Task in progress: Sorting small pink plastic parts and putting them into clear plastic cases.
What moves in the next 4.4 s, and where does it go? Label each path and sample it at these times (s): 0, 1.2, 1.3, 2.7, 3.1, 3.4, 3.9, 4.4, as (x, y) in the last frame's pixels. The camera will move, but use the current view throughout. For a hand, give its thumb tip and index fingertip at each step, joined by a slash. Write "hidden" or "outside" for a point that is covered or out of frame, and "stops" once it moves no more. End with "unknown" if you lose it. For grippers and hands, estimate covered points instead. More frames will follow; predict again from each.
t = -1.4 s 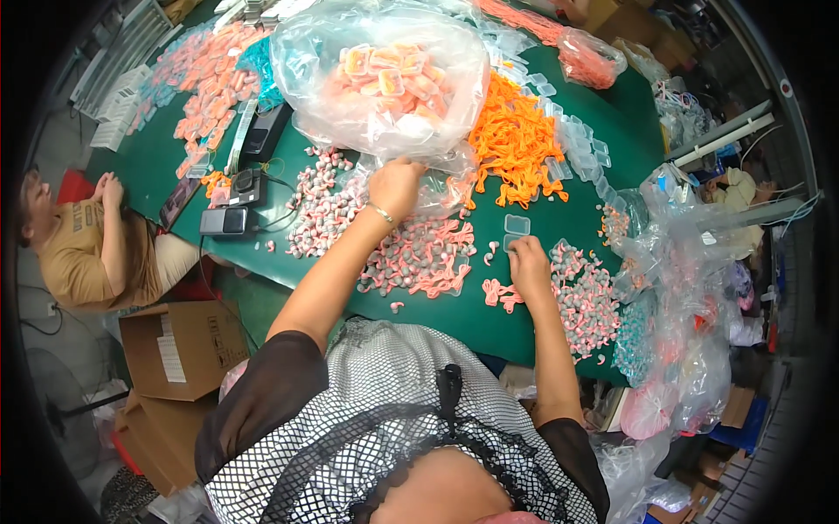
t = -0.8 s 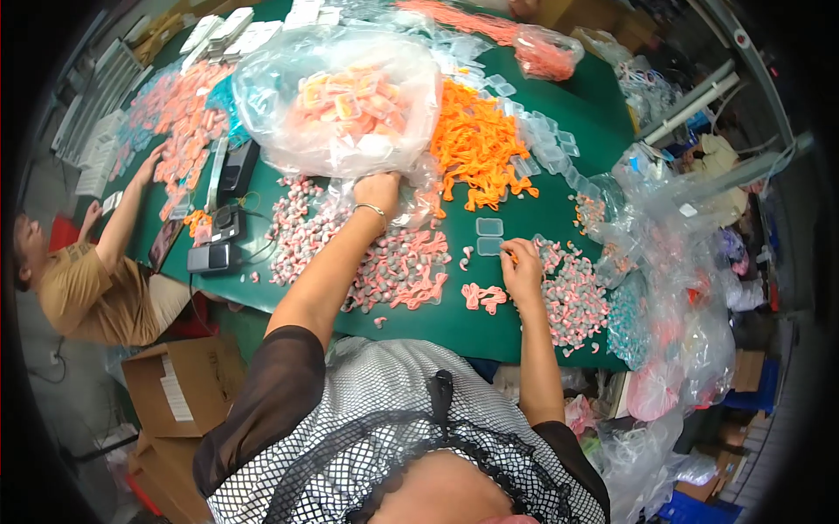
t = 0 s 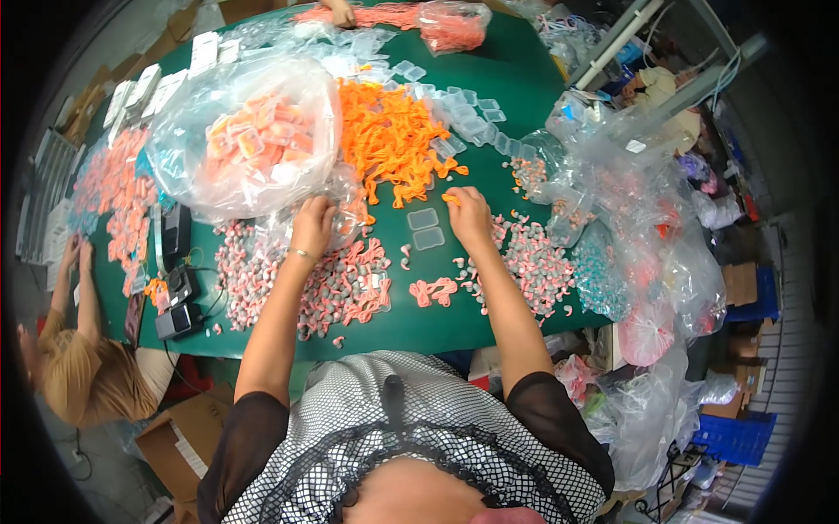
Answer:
clear hinged plastic case: (425, 228) (425, 228) (425, 228) (426, 228) (428, 228) (432, 229) (437, 231) (373, 178)
bundled orange cord: (450, 198) (456, 198) (456, 198) (442, 225) (431, 235) (433, 235) hidden hidden
left hand: (332, 209)/(330, 205) (407, 242)/(408, 241) (410, 241)/(410, 240) (426, 249)/(421, 219) (425, 250)/(423, 227) (427, 250)/(422, 221) (430, 238)/(425, 227) (374, 183)/(366, 182)
right hand: (450, 202)/(451, 192) (478, 194)/(474, 189) (474, 201)/(471, 195) (447, 229)/(448, 221) (440, 226)/(439, 216) (439, 221)/(440, 209) (439, 240)/(437, 223) (450, 151)/(449, 152)

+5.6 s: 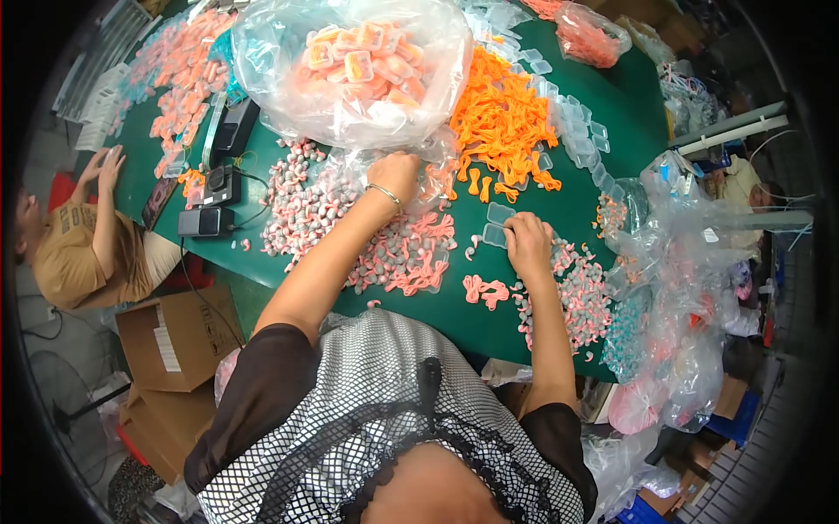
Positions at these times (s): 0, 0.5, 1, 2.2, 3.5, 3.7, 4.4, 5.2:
small orange and grey part: hidden hidden hidden hidden (457, 205) (486, 225) (490, 229) (493, 234)
left hand: (409, 175)/(412, 168) (426, 170)/(427, 166) (417, 172)/(421, 169) (390, 170)/(397, 163) (455, 209)/(450, 206) (486, 231)/(482, 229) (493, 231)/(492, 225) (488, 243)/(496, 221)
right hand: (507, 231)/(510, 226) (516, 231)/(519, 225) (537, 224)/(539, 221) (594, 209)/(596, 209) (515, 235)/(519, 231) (503, 240)/(507, 237) (507, 237)/(509, 237) (509, 195)/(515, 186)

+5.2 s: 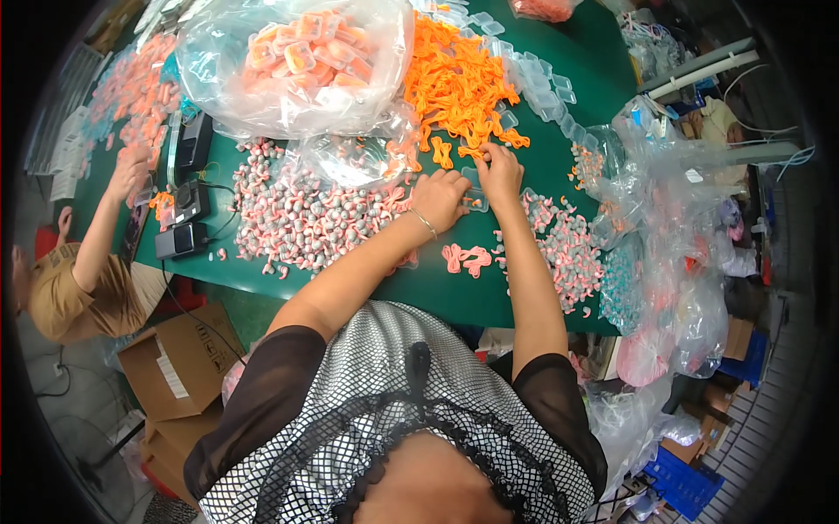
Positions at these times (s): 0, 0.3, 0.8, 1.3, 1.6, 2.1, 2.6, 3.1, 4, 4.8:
clear hinged plastic case: (475, 191) (476, 190) (478, 188) (477, 190) (479, 191) (484, 198) (410, 101) hidden hidden hidden
clear hinged plastic case: hidden hidden hidden hidden hidden hidden hidden hidden (537, 167) (489, 185)
bundled orange cord: (472, 152) (481, 160) (478, 195) (477, 199) (478, 200) hidden hidden hidden hidden hidden
left hand: (463, 212)/(467, 188) (464, 213)/(467, 189) (465, 211)/(466, 187) (466, 211)/(467, 186) (467, 211)/(471, 182) (476, 199)/(474, 188) (396, 107)/(390, 97) (271, 52)/(266, 33) (382, 165)/(390, 152) (377, 158)/(382, 153)
right hand: (477, 162)/(482, 151) (491, 165)/(495, 160) (489, 200)/(492, 192) (491, 191)/(491, 179) (489, 186)/(493, 172) (486, 205)/(488, 189) (537, 125)/(552, 110) (529, 101)/(551, 98) (575, 148)/(576, 137) (495, 202)/(495, 195)

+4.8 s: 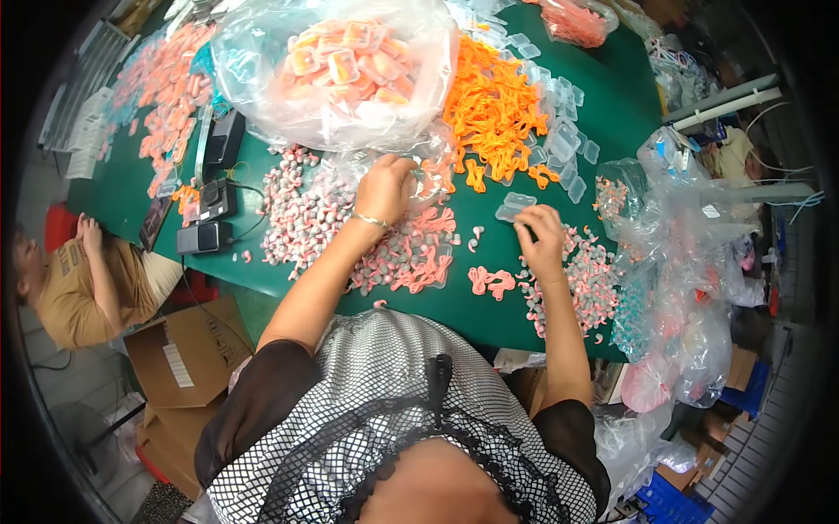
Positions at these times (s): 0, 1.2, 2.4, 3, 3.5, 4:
clear hinged plastic case: (515, 208) (497, 208) stops
small clear bag of orange and grey parts: (400, 179) (388, 162) (358, 153) (379, 173) (392, 168) (390, 170)
left hand: (409, 175)/(414, 170) (367, 132)/(357, 126) (352, 123)/(349, 124) (357, 154)/(366, 140) (377, 136)/(376, 116) (383, 145)/(385, 126)
right hand: (520, 226)/(522, 219) (414, 152)/(408, 130) (366, 164)/(368, 145) (396, 150)/(399, 154) (403, 158)/(405, 150) (395, 159)/(407, 144)

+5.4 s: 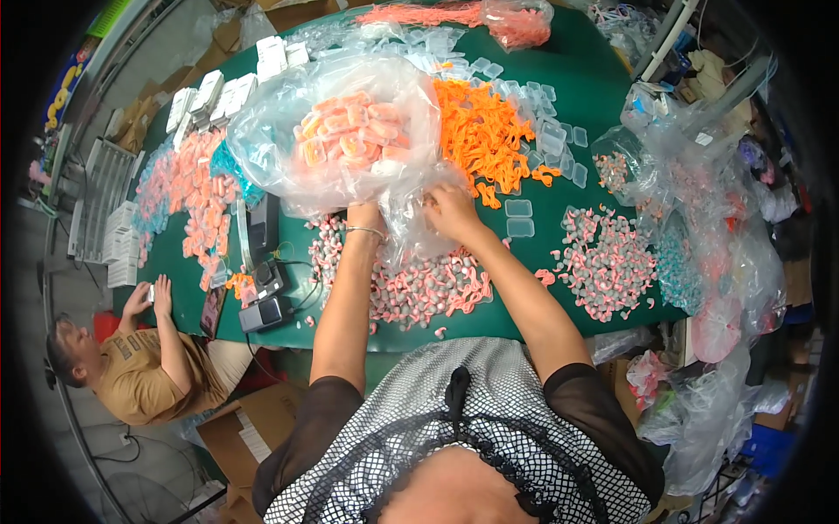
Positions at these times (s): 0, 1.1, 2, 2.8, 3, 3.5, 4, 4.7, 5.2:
clear hinged plastic case: (519, 217) (519, 217) (519, 217) (520, 220) (521, 219) (521, 221) (523, 220) (530, 227) (495, 175)
bundled orange cord: (543, 174) (543, 174) (543, 174) (543, 174) (542, 175) (526, 219) (522, 227) hidden hidden
small clear bag of orange and grey parts: (417, 220) (440, 208) (429, 202) stops
small orange and grey part: hidden hidden (503, 227) (516, 233) (518, 233) (518, 233) hidden hidden hidden
small orange and grey part: hidden hidden (566, 200) (526, 232) (526, 233) (526, 233) hidden hidden hidden
left hand: (378, 183)/(380, 174) (432, 202)/(428, 198) (500, 230)/(501, 226) (516, 237)/(512, 223) (516, 240)/(513, 216) (516, 241)/(513, 218) (518, 241)/(513, 220) (522, 230)/(518, 221) (494, 182)/(484, 178)
right hand: (428, 209)/(426, 194) (572, 213)/(569, 209) (572, 201)/(566, 196) (546, 204)/(543, 200) (547, 186)/(548, 177) (536, 225)/(532, 217) (535, 218)/(530, 205) (532, 234)/(532, 220) (566, 178)/(574, 154)

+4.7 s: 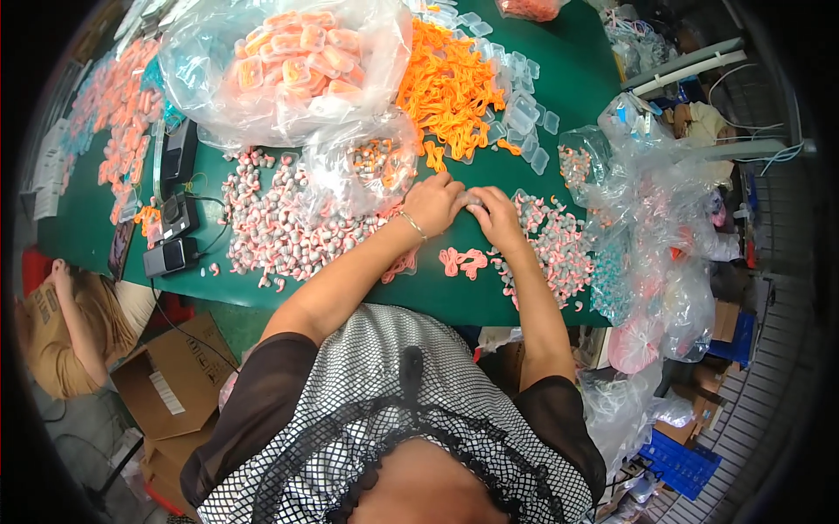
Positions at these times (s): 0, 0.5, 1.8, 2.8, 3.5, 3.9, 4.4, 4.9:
clear hinged plastic case: (471, 199) (449, 139) hidden hidden hidden hidden hidden hidden
small orange and grey part: hidden hidden hidden (378, 153) (436, 193) hidden hidden hidden
left hand: (460, 200)/(457, 189) (446, 146)/(434, 137) (382, 158)/(380, 157) (373, 154)/(378, 146) (431, 191)/(435, 185) (465, 203)/(462, 197) (462, 206)/(463, 194) (461, 207)/(464, 184)
right hand: (470, 207)/(474, 191) (521, 156)/(537, 135) (483, 195)/(487, 184) (568, 179)/(570, 176) (497, 195)/(497, 188) (474, 199)/(477, 192) stops

